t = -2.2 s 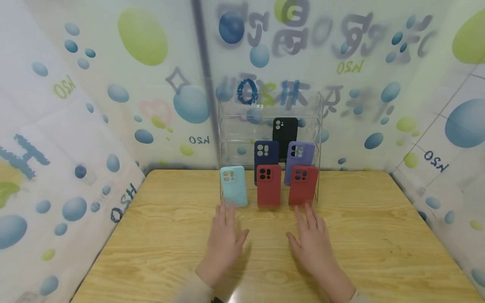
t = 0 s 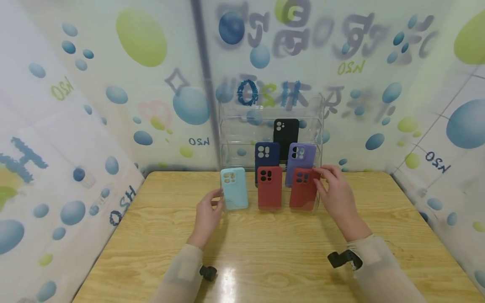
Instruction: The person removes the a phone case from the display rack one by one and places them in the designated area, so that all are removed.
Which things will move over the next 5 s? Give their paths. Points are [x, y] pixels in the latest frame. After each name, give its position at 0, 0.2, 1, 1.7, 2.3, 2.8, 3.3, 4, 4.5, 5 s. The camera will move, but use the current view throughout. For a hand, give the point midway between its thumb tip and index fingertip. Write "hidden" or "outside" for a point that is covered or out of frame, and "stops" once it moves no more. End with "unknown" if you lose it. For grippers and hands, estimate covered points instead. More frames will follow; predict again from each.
red phone case: [304, 189] [304, 189] [297, 187] [266, 214] [247, 234] [242, 245] [242, 251] stops
right hand: [311, 175] [313, 176] [304, 178] [273, 197] [251, 208] [245, 216] [244, 222] [244, 224] [259, 197] [275, 172]

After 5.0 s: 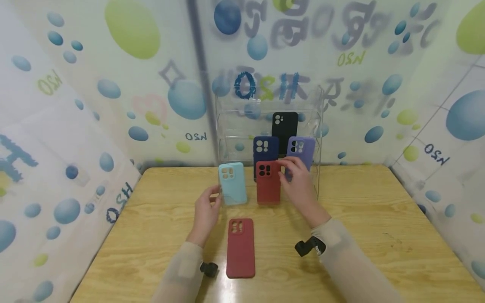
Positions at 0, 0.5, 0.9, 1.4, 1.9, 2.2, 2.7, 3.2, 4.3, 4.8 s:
red phone case: [268, 182] [268, 182] [269, 183] [271, 181] [271, 199] [272, 217] [270, 236] [269, 239] [269, 245] [268, 246]
right hand: [274, 167] [273, 166] [274, 168] [276, 169] [276, 183] [275, 197] [274, 209] [272, 212] [269, 218] [256, 198]

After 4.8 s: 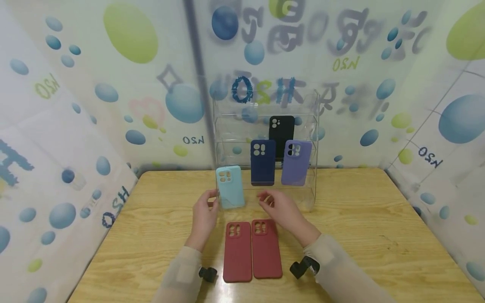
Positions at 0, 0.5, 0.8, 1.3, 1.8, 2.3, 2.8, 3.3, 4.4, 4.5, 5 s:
light blue phone case: [230, 187] [230, 187] [230, 187] [230, 187] [232, 188] [238, 184] [262, 193] [288, 212] [294, 246] stops
right hand: [253, 200] [238, 176] [233, 170] [232, 172] [236, 174] [245, 170] [272, 177] [299, 192] [297, 219] [296, 220] [295, 223]

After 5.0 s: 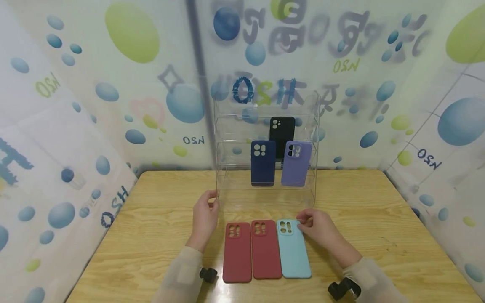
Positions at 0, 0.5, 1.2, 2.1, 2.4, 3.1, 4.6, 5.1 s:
purple phone case: [296, 163] [296, 163] [296, 164] [296, 167] [297, 165] [308, 168] [323, 240] [321, 244]
right hand: [294, 224] [292, 205] [306, 150] [307, 153] [307, 152] [323, 156] [324, 212] [318, 218]

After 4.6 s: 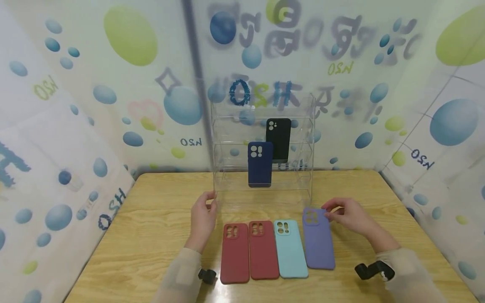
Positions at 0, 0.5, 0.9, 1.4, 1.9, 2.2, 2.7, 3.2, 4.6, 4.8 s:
navy blue phone case: [260, 164] [260, 164] [260, 164] [260, 164] [260, 164] [260, 164] [260, 164] [260, 167] [308, 193] [318, 196]
right hand: [320, 212] [315, 218] [315, 219] [313, 218] [288, 193] [278, 169] [266, 147] [266, 150] [323, 174] [331, 177]

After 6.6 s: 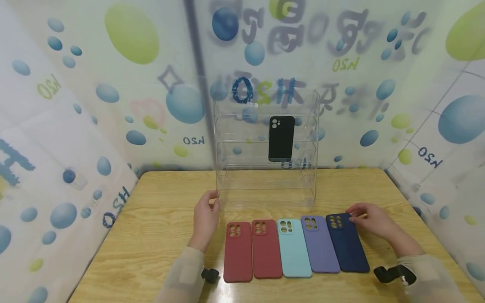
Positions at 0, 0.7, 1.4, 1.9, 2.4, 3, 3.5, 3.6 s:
navy blue phone case: [347, 242] [344, 255] stops
right hand: [345, 217] [337, 207] [305, 159] [290, 132] [288, 122] [288, 126] [298, 125] [300, 124]

